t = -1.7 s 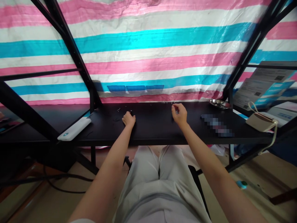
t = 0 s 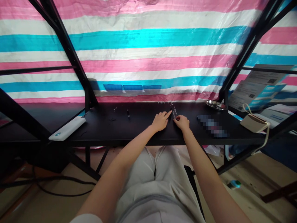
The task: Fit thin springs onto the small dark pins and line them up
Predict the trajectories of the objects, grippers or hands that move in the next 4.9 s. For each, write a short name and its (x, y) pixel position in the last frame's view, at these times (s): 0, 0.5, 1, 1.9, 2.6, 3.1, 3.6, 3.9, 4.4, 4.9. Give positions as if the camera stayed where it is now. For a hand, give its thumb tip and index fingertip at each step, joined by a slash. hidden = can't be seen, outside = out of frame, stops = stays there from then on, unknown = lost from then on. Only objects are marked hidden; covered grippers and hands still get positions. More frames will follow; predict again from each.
small dark pin: hidden (167, 118) (147, 114) (148, 114) (150, 114) (152, 114) (153, 117) (153, 117) (151, 117) (149, 116)
left hand: (167, 120)/(171, 111) (166, 119)/(166, 118) (148, 115)/(147, 115) (147, 115)/(147, 114) (148, 115)/(150, 111) (151, 119)/(153, 111) (151, 117)/(153, 114) (151, 117)/(152, 116) (152, 118)/(152, 117) (150, 117)/(149, 116)
right hand: (174, 119)/(175, 119) (174, 119)/(175, 119) (173, 121)/(174, 121) (158, 117)/(158, 118) (158, 118)/(158, 119) (158, 118)/(158, 119) (156, 119)/(157, 119) (155, 120)/(156, 120) (154, 120)/(155, 120) (152, 121)/(151, 119)

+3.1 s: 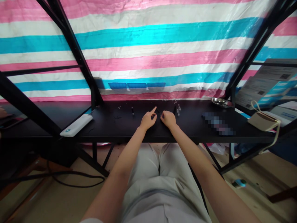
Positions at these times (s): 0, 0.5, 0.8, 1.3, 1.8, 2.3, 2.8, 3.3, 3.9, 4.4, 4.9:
small dark pin: (157, 111) (158, 114) (157, 114) (156, 115) (154, 114) (137, 111) stops
small dark pin: hidden hidden hidden hidden hidden hidden hidden hidden hidden (169, 112) (153, 111)
left hand: (156, 117)/(158, 108) (156, 114)/(157, 112) (156, 115)/(156, 114) (157, 116)/(156, 114) (155, 114)/(153, 114) (139, 113)/(138, 114) (138, 113)/(136, 113) (139, 113)/(136, 114) (171, 117)/(175, 108) (167, 113)/(168, 113) (152, 112)/(153, 111)
right hand: (162, 116)/(162, 117) (161, 116)/(161, 117) (160, 117)/(160, 117) (158, 117)/(159, 118) (157, 119)/(156, 116) (158, 118)/(156, 115) (158, 118)/(156, 116) (159, 116)/(157, 114) (188, 110)/(187, 107) (178, 116)/(179, 114) (174, 116)/(174, 117)

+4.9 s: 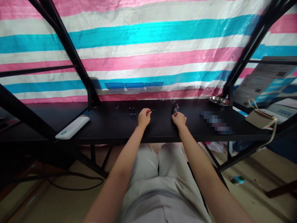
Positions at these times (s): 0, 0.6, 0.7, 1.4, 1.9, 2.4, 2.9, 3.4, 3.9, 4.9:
small dark pin: (151, 111) (153, 112) (153, 112) (157, 112) (160, 113) (161, 114) (159, 115) (158, 115) (157, 114) (141, 111)
left hand: (150, 112)/(151, 111) (151, 113)/(152, 112) (152, 113)/(152, 113) (155, 114)/(157, 110) (157, 119)/(159, 110) (157, 119)/(160, 110) (155, 114)/(157, 113) (155, 114)/(156, 113) (155, 114)/(155, 112) (143, 115)/(141, 115)
right hand: (173, 116)/(173, 117) (163, 116)/(163, 117) (163, 116)/(163, 117) (163, 117)/(164, 117) (163, 117)/(164, 118) (161, 116)/(163, 117) (161, 116)/(161, 117) (160, 117)/(161, 117) (160, 117)/(161, 118) (159, 118)/(158, 118)

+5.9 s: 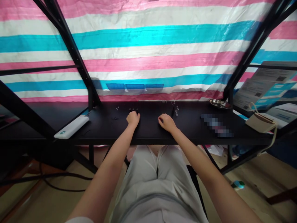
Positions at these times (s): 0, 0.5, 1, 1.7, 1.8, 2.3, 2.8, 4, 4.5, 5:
small dark pin: hidden hidden hidden (165, 113) (160, 113) (151, 114) (153, 114) (154, 113) (156, 116) (158, 118)
left hand: (139, 114)/(137, 115) (142, 115)/(139, 118) (167, 118)/(171, 110) (164, 115)/(165, 114) (160, 115)/(161, 114) (152, 114)/(152, 114) (153, 115)/(154, 114) (153, 115)/(154, 113) (156, 115)/(156, 114) (158, 117)/(157, 116)
right hand: (159, 120)/(158, 120) (161, 117)/(161, 118) (176, 118)/(175, 118) (176, 118)/(175, 116) (175, 118)/(174, 116) (172, 118)/(174, 116) (172, 118)/(173, 117) (165, 115)/(165, 115) stops

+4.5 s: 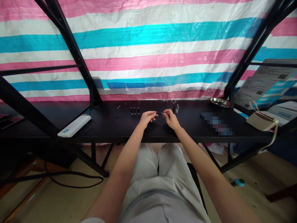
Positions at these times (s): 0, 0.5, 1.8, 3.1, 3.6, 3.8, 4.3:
small dark pin: (157, 114) (159, 116) (157, 115) (143, 111) stops
left hand: (156, 114)/(156, 112) (158, 115)/(158, 114) (159, 115)/(158, 113) (144, 113)/(143, 114) (144, 113)/(142, 114) (149, 111)/(148, 113) (154, 113)/(153, 117)
right hand: (165, 114)/(164, 113) (164, 114)/(163, 113) (161, 117)/(160, 114) (161, 120)/(158, 120) (162, 118)/(161, 119) (175, 110)/(174, 110) (176, 107)/(180, 107)

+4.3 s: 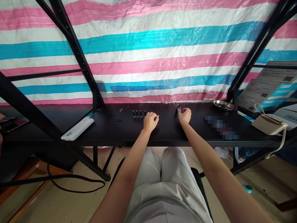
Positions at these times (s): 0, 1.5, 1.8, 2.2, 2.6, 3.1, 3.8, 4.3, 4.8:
small dark pin: (177, 111) (177, 111) (168, 116) (163, 117) (162, 119) (160, 118) (160, 116) (160, 116) (163, 119)
left hand: (157, 116)/(156, 120) (159, 117)/(157, 121) (162, 119)/(162, 113) (162, 120)/(164, 118) (161, 121)/(164, 119) (161, 120)/(161, 118) (160, 117)/(160, 116) (160, 116)/(160, 116) (164, 120)/(163, 119)
right hand: (179, 109)/(183, 110) (177, 113)/(175, 113) (168, 115)/(167, 116) (164, 119)/(163, 120) (163, 121)/(162, 121) (164, 119)/(161, 117) (167, 116)/(166, 112) (167, 117)/(166, 115) (168, 119)/(166, 115)

